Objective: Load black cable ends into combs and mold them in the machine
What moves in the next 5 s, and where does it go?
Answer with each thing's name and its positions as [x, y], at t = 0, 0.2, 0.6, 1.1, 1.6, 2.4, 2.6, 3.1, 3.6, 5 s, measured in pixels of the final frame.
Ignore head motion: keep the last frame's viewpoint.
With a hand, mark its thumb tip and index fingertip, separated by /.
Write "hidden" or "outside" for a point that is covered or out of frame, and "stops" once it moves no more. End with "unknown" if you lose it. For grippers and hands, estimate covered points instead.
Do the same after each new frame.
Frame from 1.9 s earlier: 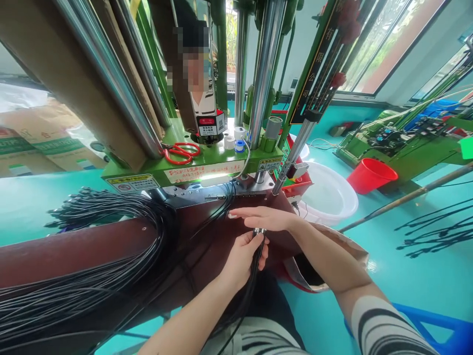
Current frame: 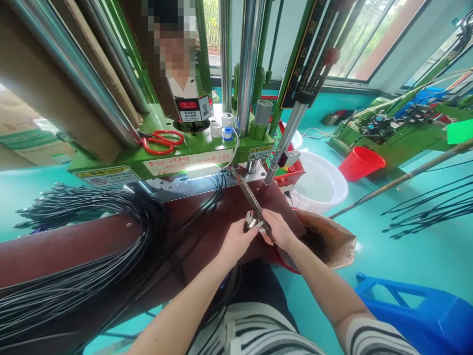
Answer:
metal comb bar: [251, 200] [252, 200] [252, 199] [247, 203] [253, 203] [244, 207] [243, 207] [240, 209] [241, 208] [237, 216]
left hand: [260, 226]/[256, 229] [260, 227]/[256, 230] [244, 217]/[246, 221] [255, 223]/[247, 228] [239, 211]/[235, 219] [248, 219]/[242, 227] [247, 219]/[240, 227] [242, 217]/[239, 225] [240, 216]/[237, 224] [230, 214]/[228, 227]
right hand: [263, 210]/[255, 217] [261, 214]/[253, 216] [262, 213]/[253, 208] [258, 218]/[250, 209] [261, 215]/[253, 207] [258, 220]/[249, 212] [256, 222]/[248, 212] [254, 222]/[245, 213] [256, 221]/[247, 211] [253, 227]/[244, 215]

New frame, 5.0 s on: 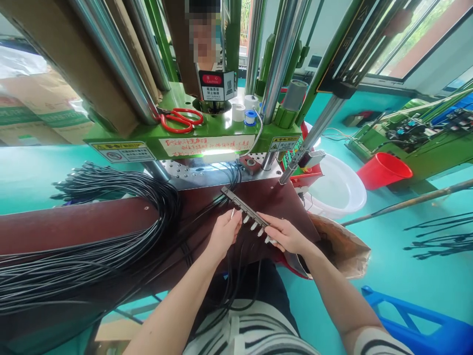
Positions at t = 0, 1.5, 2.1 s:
left hand: [243, 210]/[240, 223] [231, 212]/[228, 219] [230, 212]/[227, 219]

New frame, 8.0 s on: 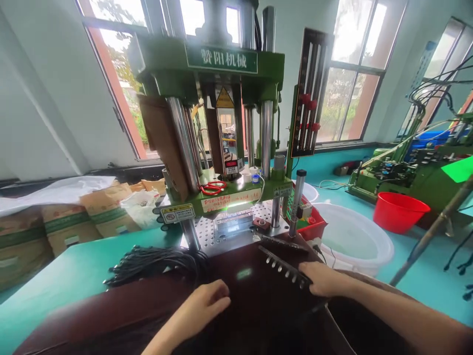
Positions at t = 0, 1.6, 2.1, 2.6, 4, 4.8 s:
left hand: [227, 294]/[226, 298] [235, 219]/[236, 227] [236, 219]/[238, 225] [231, 223]/[234, 229] [229, 223]/[226, 223] [228, 224]/[227, 223]

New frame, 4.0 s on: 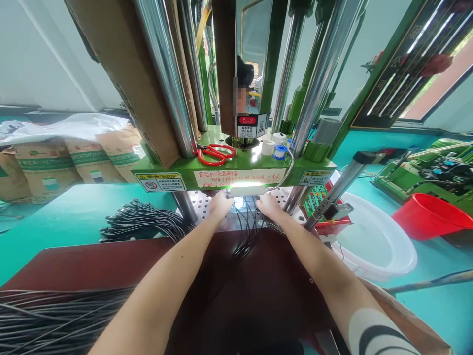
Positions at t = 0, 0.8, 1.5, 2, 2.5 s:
right hand: [260, 200]/[256, 196] [253, 197]/[252, 197] [247, 198]/[247, 196] [246, 197]/[245, 197] [243, 193]/[243, 195]

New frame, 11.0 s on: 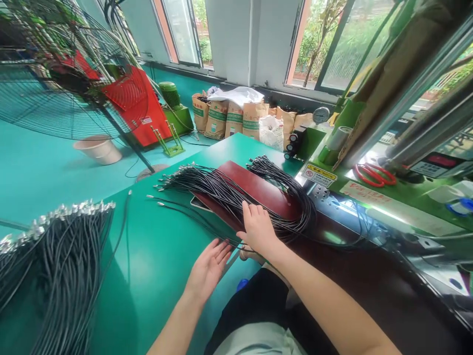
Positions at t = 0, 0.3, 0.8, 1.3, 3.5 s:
bunch of black cables: [238, 208] [239, 214] [234, 208] [219, 221] [401, 325]
left hand: [218, 247]/[218, 238] [212, 226]/[217, 224] [217, 208]/[223, 201] [185, 186]/[191, 181] [397, 272]/[382, 278]
right hand: [239, 233]/[244, 203] [245, 223]/[245, 211] [242, 216]/[238, 215] [244, 248]/[248, 249] [442, 291]/[406, 272]

